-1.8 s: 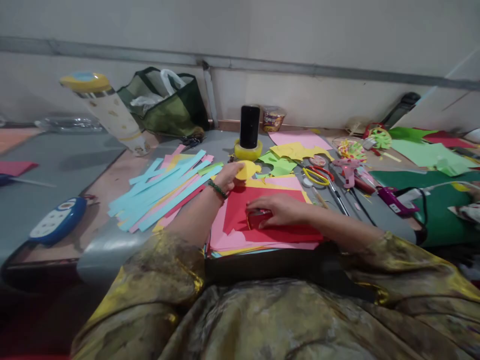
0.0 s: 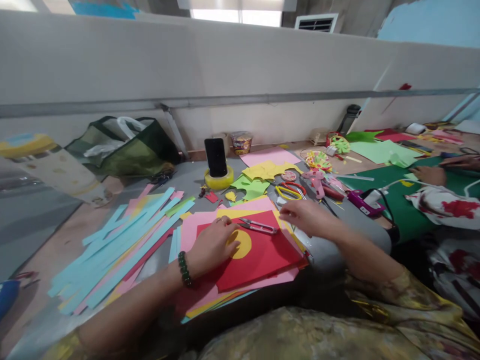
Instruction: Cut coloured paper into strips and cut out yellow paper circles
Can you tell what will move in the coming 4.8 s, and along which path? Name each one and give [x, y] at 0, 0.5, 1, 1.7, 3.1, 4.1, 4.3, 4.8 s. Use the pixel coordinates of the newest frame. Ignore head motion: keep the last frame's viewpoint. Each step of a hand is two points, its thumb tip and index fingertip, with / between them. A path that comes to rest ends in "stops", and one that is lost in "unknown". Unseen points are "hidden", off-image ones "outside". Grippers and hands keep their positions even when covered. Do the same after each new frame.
pink glue gun: [315, 181] [315, 181] [315, 179] [324, 171] [320, 175] [317, 174] [314, 177] [314, 179]
left hand: [235, 240]/[239, 233] [275, 184]/[274, 184] [264, 180]/[261, 173] [291, 179]/[282, 175] [294, 175]/[290, 172] [294, 175]/[289, 172] [293, 174]/[288, 170] [269, 166]/[271, 168]
right hand: [281, 213]/[280, 217] [314, 185]/[317, 192] [311, 187]/[314, 192] [318, 179]/[322, 186] [313, 182]/[316, 190] [312, 181]/[314, 188] [309, 185]/[311, 191] [307, 185]/[309, 190]

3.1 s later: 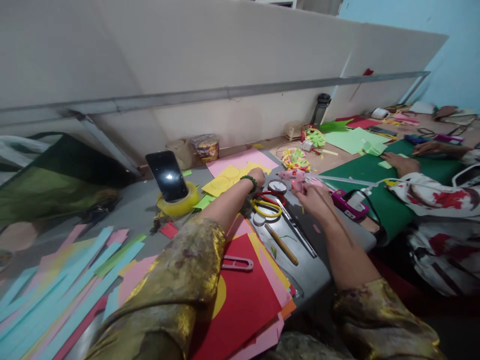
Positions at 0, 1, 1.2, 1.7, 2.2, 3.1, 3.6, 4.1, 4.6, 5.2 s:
small pink thread snips: [234, 263] [234, 263] [234, 263] [234, 263] [234, 263] [234, 263] [234, 263] [239, 252] [273, 242] hidden
pink glue gun: [299, 182] [296, 181] [293, 184] [293, 187] [294, 192] stops
left hand: [271, 182]/[267, 178] [271, 182]/[266, 178] [270, 181]/[264, 176] [240, 179]/[243, 180] [222, 227]/[226, 220] outside outside/[161, 341] [201, 354]/[194, 308] [190, 337]/[176, 293] [185, 344]/[178, 309]
right hand: [293, 190]/[297, 198] [292, 190]/[295, 196] [289, 194]/[292, 199] [286, 195]/[290, 199] [291, 214]/[300, 223] [235, 341]/[228, 336] [240, 334]/[230, 299] [252, 264]/[247, 252] [286, 257]/[286, 260] [234, 281]/[233, 269]

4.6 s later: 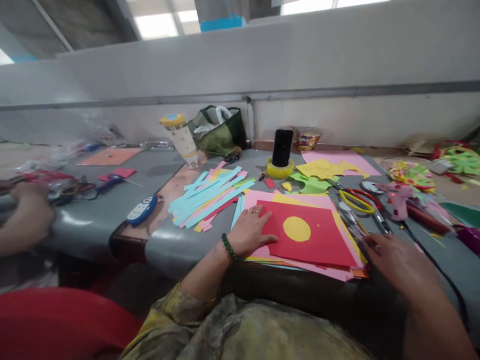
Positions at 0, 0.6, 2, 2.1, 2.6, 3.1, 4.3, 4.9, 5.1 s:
green paper strip: [237, 180] [237, 180] [237, 180] [239, 184] [241, 170] [253, 185] [294, 196] stops
red paper sheet: [303, 233] [303, 233] [303, 233] [303, 233] [303, 233] [303, 233] [297, 231] [286, 228] [286, 232]
left hand: [278, 238]/[271, 214] [275, 239]/[273, 221] [234, 192]/[227, 183] [236, 192]/[230, 183] [237, 177]/[234, 180] [247, 190]/[244, 192] [269, 214]/[262, 204] [261, 208]/[253, 206] [261, 211]/[251, 208]
right hand: [365, 243]/[363, 247] [315, 228]/[312, 223] [284, 212]/[285, 214] [284, 211]/[286, 213] [284, 212]/[285, 212] [284, 211]/[285, 213] [307, 194]/[301, 195] [300, 192]/[296, 192] [296, 200]/[294, 198]

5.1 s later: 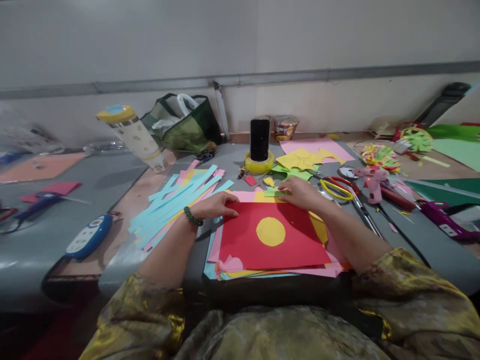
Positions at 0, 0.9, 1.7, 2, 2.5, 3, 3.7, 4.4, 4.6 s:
green paper strip: [275, 193] [262, 204] [252, 207] [253, 212] [257, 211] [254, 214] [256, 215] stops
left hand: [242, 216]/[231, 214] [262, 201]/[256, 206] [260, 191]/[259, 216] [264, 207]/[264, 220] [269, 217]/[259, 225] [268, 211]/[260, 222] [263, 214]/[257, 224] [264, 218]/[256, 224] [266, 218]/[258, 226]
right hand: [279, 197]/[277, 194] [267, 206]/[267, 205] [265, 200]/[268, 200] [264, 207]/[266, 206] [266, 199]/[263, 205] [263, 209]/[265, 208] [263, 210]/[268, 207] stops

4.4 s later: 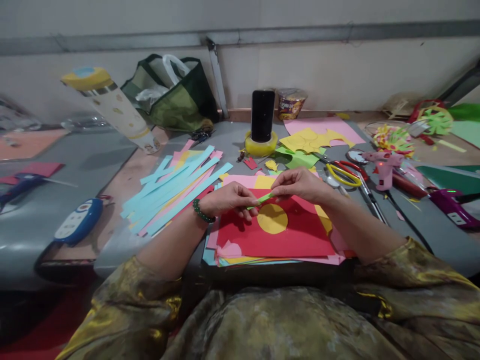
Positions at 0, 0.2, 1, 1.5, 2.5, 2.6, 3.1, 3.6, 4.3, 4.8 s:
left hand: [267, 205]/[258, 211] [270, 205]/[259, 213] [274, 201]/[261, 213] [271, 194]/[261, 207] [269, 203]/[259, 213] [270, 203]/[259, 214] [272, 203]/[262, 211] [277, 202]/[262, 215] stops
right hand: [269, 195]/[273, 192] [268, 199]/[272, 193] [264, 203]/[268, 198] [264, 195]/[267, 196] [261, 204]/[267, 204] [260, 204]/[267, 205] [268, 200]/[280, 202] [269, 207]/[272, 201] [267, 205]/[271, 200] [263, 202]/[274, 204]

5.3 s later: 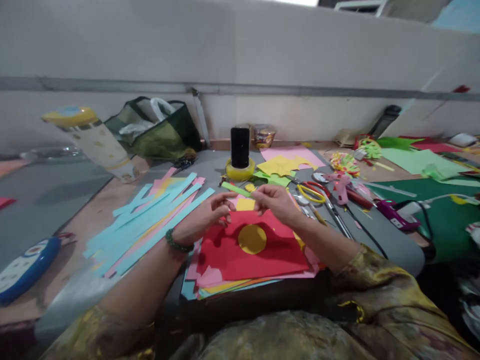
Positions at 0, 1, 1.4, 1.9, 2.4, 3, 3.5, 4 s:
green paper strip: [236, 189] [227, 200] [232, 204] [227, 201] [226, 200] [222, 197] [218, 199] [220, 200]
large scissors with yellow and red handles: [309, 191] [309, 191] [309, 191] [312, 188] [326, 197] [321, 201] [288, 240] hidden
left hand: [242, 208]/[236, 204] [241, 201]/[237, 203] [250, 207]/[240, 211] [243, 203]/[235, 209] [241, 200]/[234, 207] [236, 196]/[233, 204] [237, 199]/[233, 207] [238, 202]/[235, 209]
right hand: [248, 192]/[256, 201] [333, 206]/[330, 213] [316, 202]/[313, 203] [311, 190]/[311, 185] [318, 196]/[321, 192] [302, 217]/[291, 199] [288, 257]/[272, 250] unknown

